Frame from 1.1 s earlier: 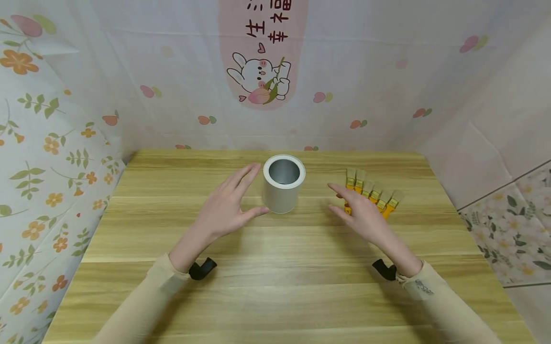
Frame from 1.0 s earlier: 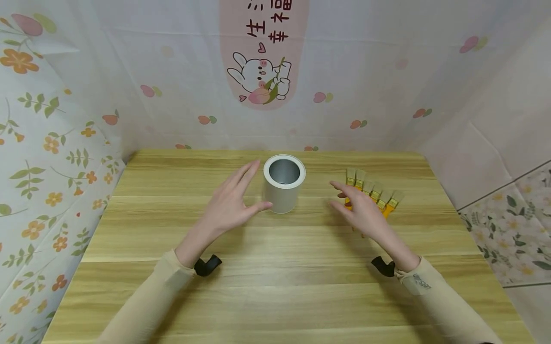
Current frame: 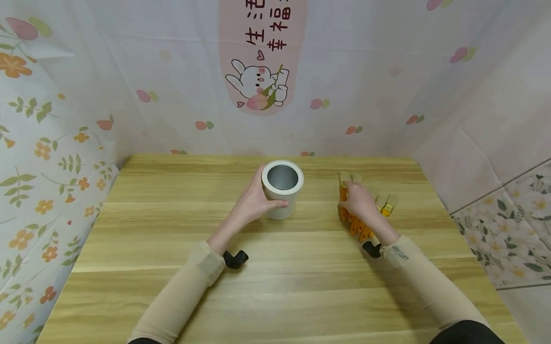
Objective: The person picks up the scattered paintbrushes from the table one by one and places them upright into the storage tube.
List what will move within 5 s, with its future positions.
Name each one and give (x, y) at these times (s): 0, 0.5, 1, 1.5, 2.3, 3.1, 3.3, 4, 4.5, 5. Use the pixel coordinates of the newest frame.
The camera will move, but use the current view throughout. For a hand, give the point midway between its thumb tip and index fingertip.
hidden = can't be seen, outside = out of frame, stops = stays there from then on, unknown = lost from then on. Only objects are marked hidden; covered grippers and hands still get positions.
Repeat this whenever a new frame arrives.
white cylindrical storage tube: (282, 190) (283, 193) (283, 197) (284, 202) stops
orange-handled paintbrush: (343, 194) (337, 191) (345, 177) (350, 158) (300, 173) (281, 198) stops
left hand: (282, 184) (283, 187) (285, 190) (285, 197) (286, 203) stops
right hand: (344, 192) (342, 191) (348, 176) (351, 160) (305, 171) (307, 175) (325, 170) (357, 181) (353, 189) (351, 190)

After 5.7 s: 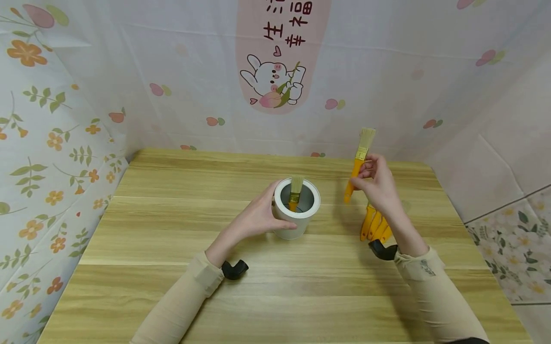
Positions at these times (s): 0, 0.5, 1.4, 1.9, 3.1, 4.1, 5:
orange-handled paintbrush: (358, 164) (343, 158) (310, 189) (299, 199) stops
orange-handled paintbrush: (375, 211) (375, 211) (375, 211) hidden (369, 214) (363, 204) (365, 159)
right hand: (361, 168) (345, 162) (320, 189) (333, 180) (378, 196) (368, 204) (363, 164)

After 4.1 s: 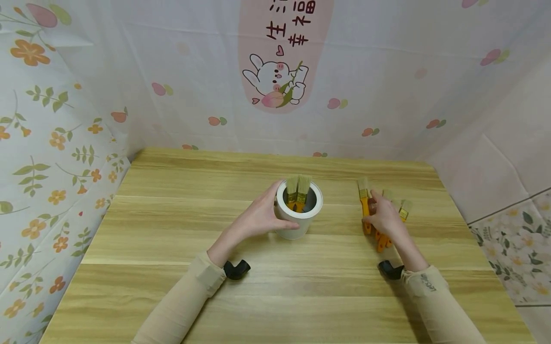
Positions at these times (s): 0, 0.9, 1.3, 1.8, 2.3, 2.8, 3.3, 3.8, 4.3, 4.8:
orange-handled paintbrush: (365, 204) (368, 159) (345, 158) (321, 181) (300, 197) hidden hidden hidden hidden hidden
right hand: (371, 204) (366, 164) (343, 166) (326, 184) (328, 184) (365, 175) (388, 191) (392, 202) (387, 208) (379, 208)

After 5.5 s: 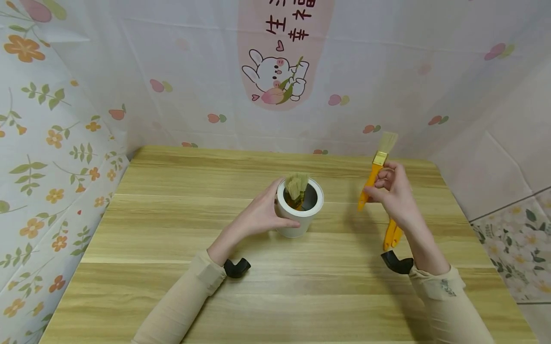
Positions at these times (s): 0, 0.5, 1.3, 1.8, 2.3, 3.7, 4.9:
orange-handled paintbrush: (377, 168) (351, 150) (308, 190) (302, 195) stops
orange-handled paintbrush: (390, 220) (390, 220) (390, 220) (390, 220) (390, 220) (391, 220) (392, 170)
right hand: (376, 176) (349, 156) (324, 182) (352, 173) (388, 184) (396, 219) (393, 174)

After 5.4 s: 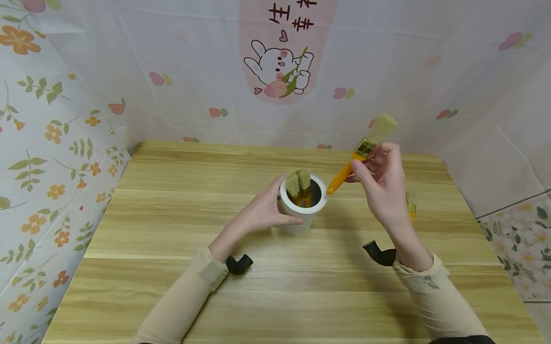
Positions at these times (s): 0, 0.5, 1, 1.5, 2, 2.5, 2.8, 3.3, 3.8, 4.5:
orange-handled paintbrush: (360, 156) (326, 174) (309, 192) hidden hidden hidden hidden hidden hidden hidden
orange-handled paintbrush: (412, 214) (412, 214) (412, 214) (412, 214) (412, 214) (412, 214) (412, 214) (407, 215) (413, 210) (402, 161)
right hand: (364, 156) (333, 175) (333, 178) (367, 174) (402, 184) (420, 197) (423, 204) (419, 214) (420, 210) (406, 164)

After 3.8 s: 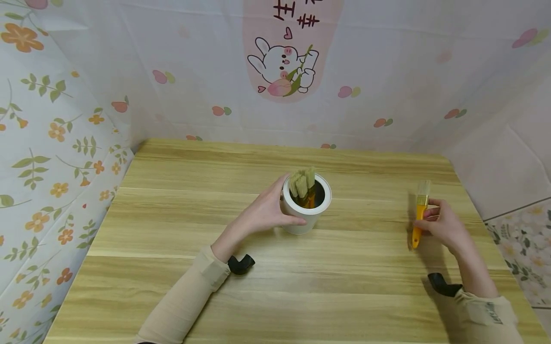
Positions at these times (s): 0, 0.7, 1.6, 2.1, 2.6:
orange-handled paintbrush: (420, 213) (411, 163) (326, 177) (315, 191) (314, 192)
right hand: (426, 211) (412, 165) (336, 174) (330, 184) (343, 183)

